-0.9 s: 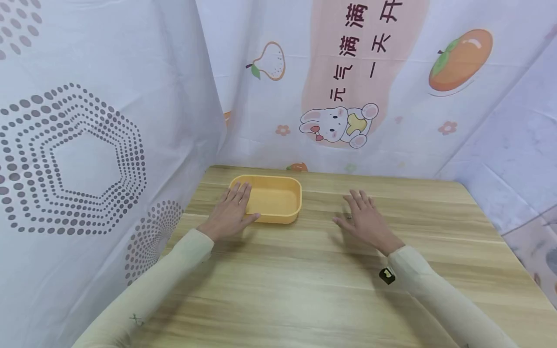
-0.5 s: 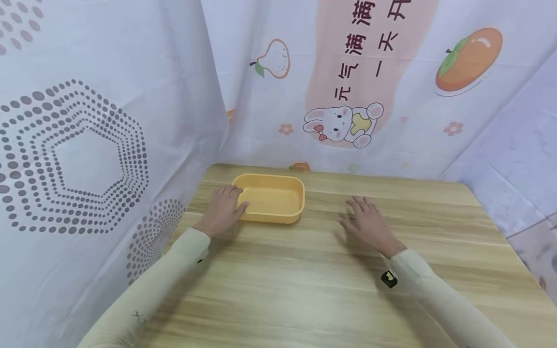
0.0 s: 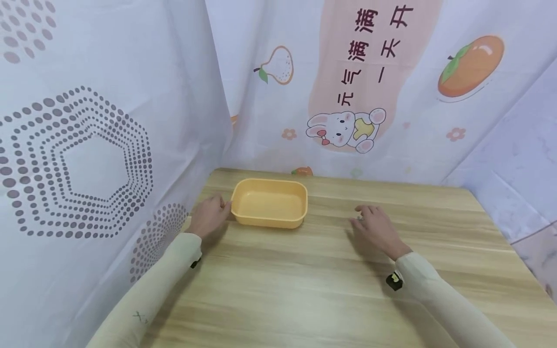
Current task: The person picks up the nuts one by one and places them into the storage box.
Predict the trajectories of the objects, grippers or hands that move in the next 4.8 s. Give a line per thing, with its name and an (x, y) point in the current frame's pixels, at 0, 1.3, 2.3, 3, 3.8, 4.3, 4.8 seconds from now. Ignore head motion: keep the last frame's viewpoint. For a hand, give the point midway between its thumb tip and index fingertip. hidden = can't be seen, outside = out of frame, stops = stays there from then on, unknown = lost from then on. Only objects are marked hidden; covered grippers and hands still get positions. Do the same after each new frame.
small metal nut: hidden hidden hidden (369, 222) (367, 221) (363, 218) (359, 217)
right hand: (354, 216) (369, 221) (371, 224) (370, 225) (370, 222) (364, 220) (359, 217)

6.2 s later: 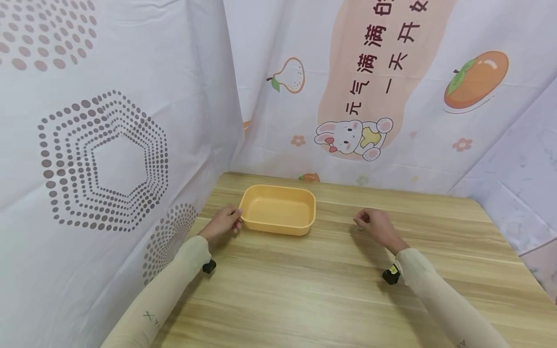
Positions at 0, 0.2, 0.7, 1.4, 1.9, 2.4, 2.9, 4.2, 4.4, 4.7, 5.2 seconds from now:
small metal nut: (354, 219) (353, 220) (349, 218) (341, 215) (335, 209) (332, 210) (327, 210) (314, 214) (313, 215) (312, 215) hidden
right hand: (355, 222) (354, 222) (351, 221) (342, 216) (334, 211) (332, 212) (326, 212) (313, 218) stops

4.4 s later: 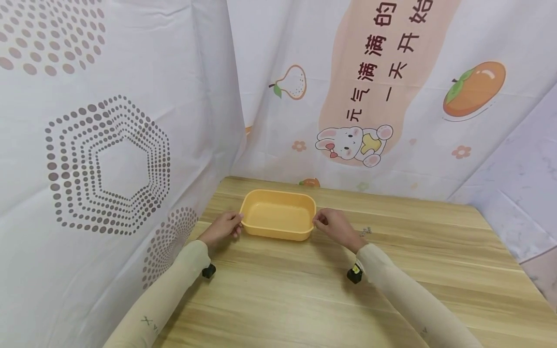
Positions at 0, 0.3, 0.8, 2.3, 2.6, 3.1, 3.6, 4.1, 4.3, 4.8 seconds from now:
right hand: (312, 224) (312, 224) (312, 225) (342, 225) (351, 226) (363, 228) (372, 230) (371, 233) stops

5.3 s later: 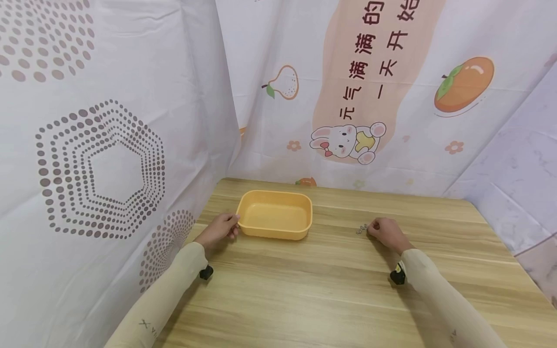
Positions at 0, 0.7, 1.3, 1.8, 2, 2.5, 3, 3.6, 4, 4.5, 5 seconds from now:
small metal nut: hidden (369, 230) (369, 229) (367, 226) (367, 226) (364, 225) (360, 225) (354, 223) (349, 222) (342, 221) (335, 223)
right hand: (370, 232) (370, 232) (370, 230) (368, 228) (367, 228) (366, 227) (361, 226) (355, 225) (349, 224) (342, 223) (335, 225)

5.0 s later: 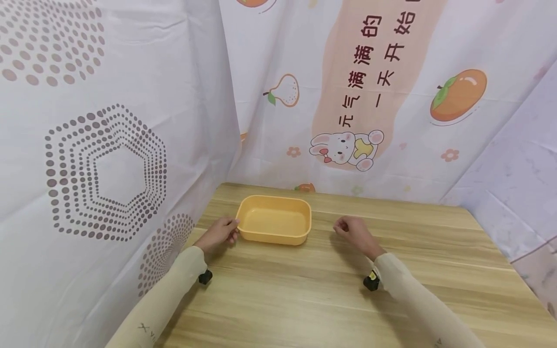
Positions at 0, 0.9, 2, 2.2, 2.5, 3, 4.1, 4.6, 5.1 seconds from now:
small metal nut: (334, 228) (323, 227) (314, 228) (312, 227) (310, 227) (289, 234) hidden hidden hidden
right hand: (334, 230) (322, 232) (313, 230) (311, 230) (309, 229) (306, 229) (340, 235) (351, 238) (360, 237)

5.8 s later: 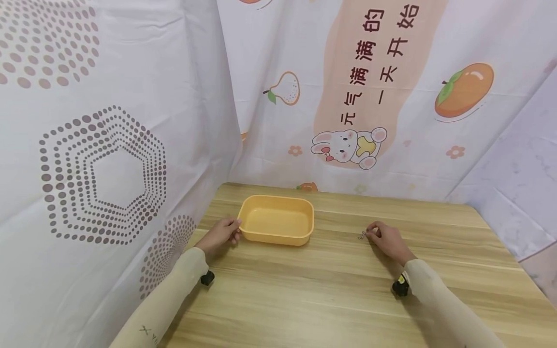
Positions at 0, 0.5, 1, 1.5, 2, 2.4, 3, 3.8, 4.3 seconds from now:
small metal nut: hidden hidden hidden (368, 236) (368, 236) (368, 236) (366, 234) (362, 231) (358, 230)

